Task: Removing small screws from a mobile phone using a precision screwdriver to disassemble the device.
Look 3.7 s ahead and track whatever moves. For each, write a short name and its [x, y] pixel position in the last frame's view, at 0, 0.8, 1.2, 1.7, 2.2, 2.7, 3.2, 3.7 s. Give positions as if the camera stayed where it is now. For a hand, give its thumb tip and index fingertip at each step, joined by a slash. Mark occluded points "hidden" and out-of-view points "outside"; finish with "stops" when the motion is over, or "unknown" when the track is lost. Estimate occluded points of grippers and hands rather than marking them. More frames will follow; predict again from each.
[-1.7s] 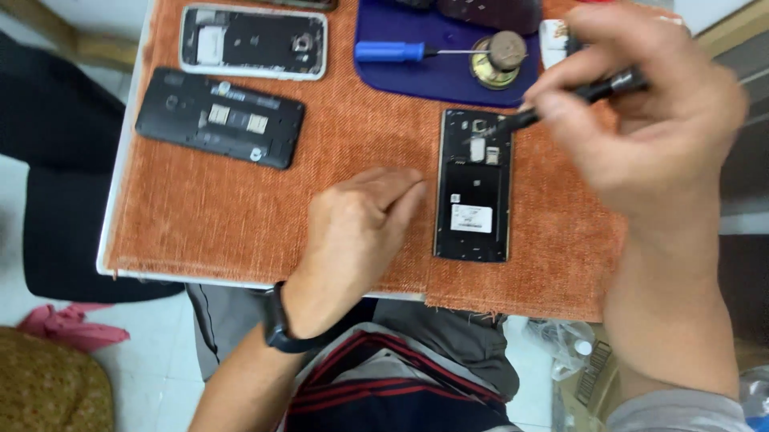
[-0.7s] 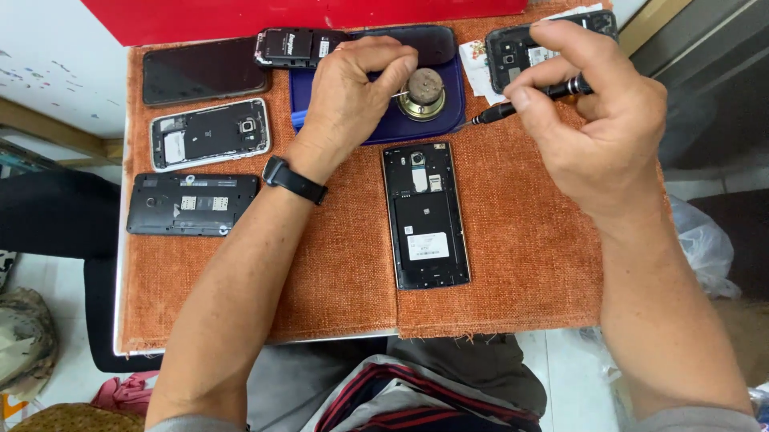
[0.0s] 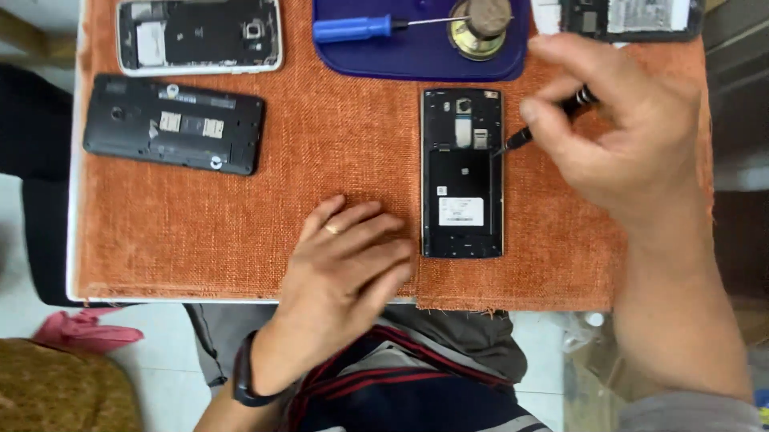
black precision screwdriver: [547, 121] [546, 97] [551, 136] [495, 182] [475, 202] [474, 206] stops
left hand: [415, 272]/[416, 250] [430, 274]/[425, 241] [433, 272]/[427, 242] [428, 274]/[425, 250] stops
right hand: [532, 92]/[541, 39] [532, 65]/[538, 19] [555, 88]/[538, 59] [494, 148]/[489, 123] [473, 172]/[467, 152] [467, 178]/[461, 161] [464, 178]/[460, 165] [461, 183]/[457, 173]

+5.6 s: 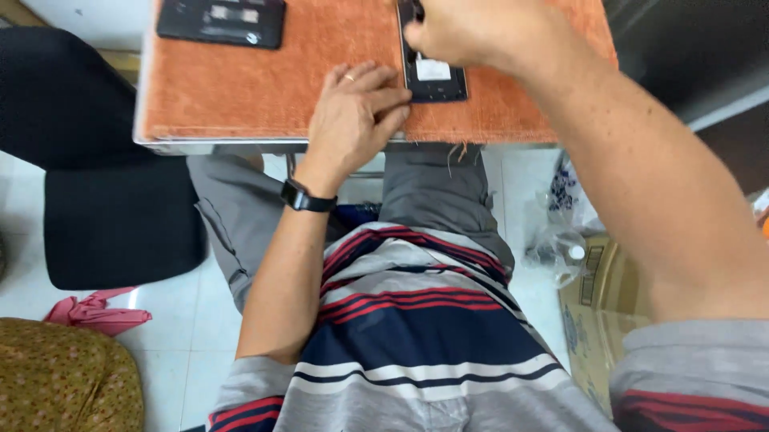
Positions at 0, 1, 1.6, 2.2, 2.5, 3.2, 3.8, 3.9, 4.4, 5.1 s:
black precision screwdriver: [416, 14] [421, 16] [420, 31] [421, 31] [417, 31] [420, 32] [419, 32] [422, 38] [420, 33] [415, 36]
left hand: [408, 111]/[409, 96] [409, 121]/[411, 97] [419, 133]/[411, 98] stops
right hand: [414, 26]/[429, 23] [412, 17]/[389, 5] [413, 25]/[382, 8] [417, 23]/[386, 5] [418, 39]/[375, 4] [409, 18]/[392, 2] [426, 28]/[389, 10] [404, 11]/[394, 5] [424, 29]/outside [411, 16]/outside

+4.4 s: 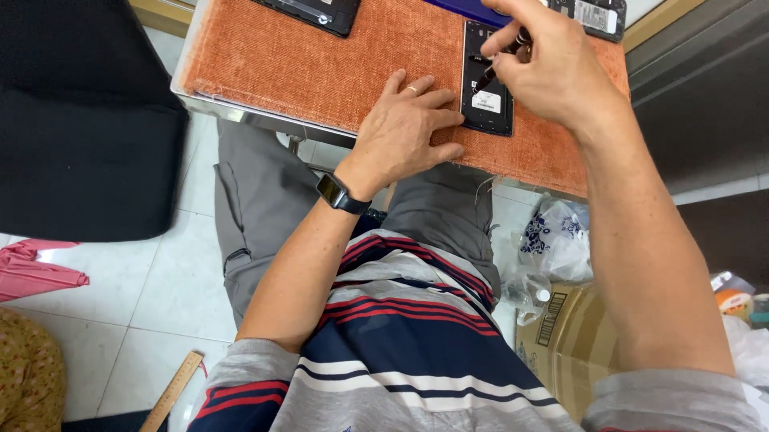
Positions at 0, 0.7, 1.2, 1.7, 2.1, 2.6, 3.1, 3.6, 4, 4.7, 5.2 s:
left hand: [463, 150]/[459, 122] [462, 151]/[459, 122] [463, 149]/[462, 122] [463, 150]/[462, 119] [461, 152]/[459, 121] [462, 152]/[458, 121] [461, 151]/[460, 126] [469, 161]/[464, 120] [466, 162]/[462, 122] [461, 175]/[465, 107] [445, 119]/[409, 98]
right hand: [507, 60]/[483, 4] [501, 45]/[480, 17] [505, 57]/[484, 7] [503, 48]/[500, 25] [502, 50]/[483, 14] [502, 48]/[477, 26] [497, 59]/[478, 12] [491, 44]/[490, 26] [498, 45]/[482, 16] [499, 61]/[488, 46] [501, 59]/[500, 54]

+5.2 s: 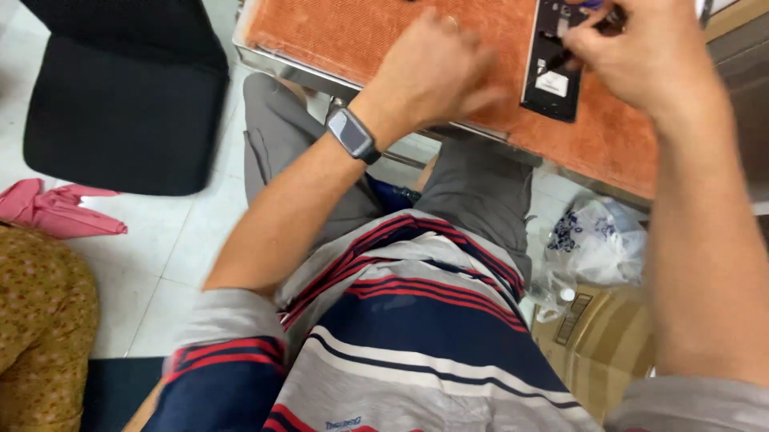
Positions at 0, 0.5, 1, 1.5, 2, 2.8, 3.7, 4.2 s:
left hand: [509, 96]/[472, 70] [505, 157]/[522, 97] stops
right hand: [580, 34]/[580, 28] [582, 27]/[583, 35] [576, 28]/[599, 25] [575, 40]/[565, 20] [580, 29]/[601, 28] [585, 27]/[597, 28] [582, 38]/[596, 43] [587, 30]/[595, 29]

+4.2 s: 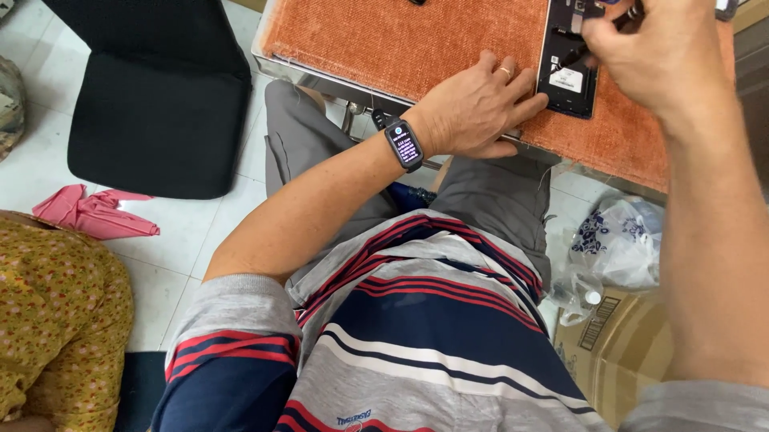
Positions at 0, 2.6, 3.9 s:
left hand: [518, 152]/[532, 94] [513, 156]/[543, 91] [504, 140]/[543, 91]
right hand: [601, 25]/[609, 24] [587, 17]/[586, 41] [597, 12]/[610, 18]

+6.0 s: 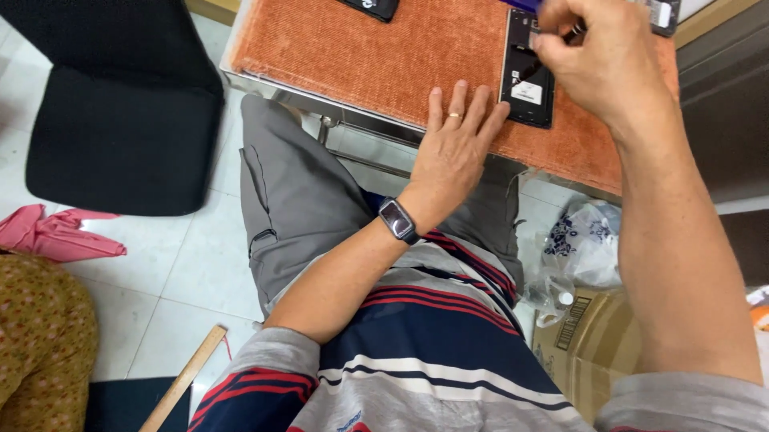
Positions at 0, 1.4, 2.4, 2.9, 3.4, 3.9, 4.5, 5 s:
left hand: [476, 154]/[505, 104] [490, 177]/[506, 104] [480, 151]/[508, 107] [478, 153]/[508, 108] [478, 152]/[507, 107] [478, 153]/[507, 108] [474, 142]/[506, 107] [491, 142]/[508, 101]
right hand: [539, 38]/[542, 28] [547, 50]/outside [542, 50]/outside [541, 36]/[533, 11] [544, 36]/[530, 1] [542, 48]/[523, 2] [532, 39]/[529, 29] [536, 72]/[515, 64]

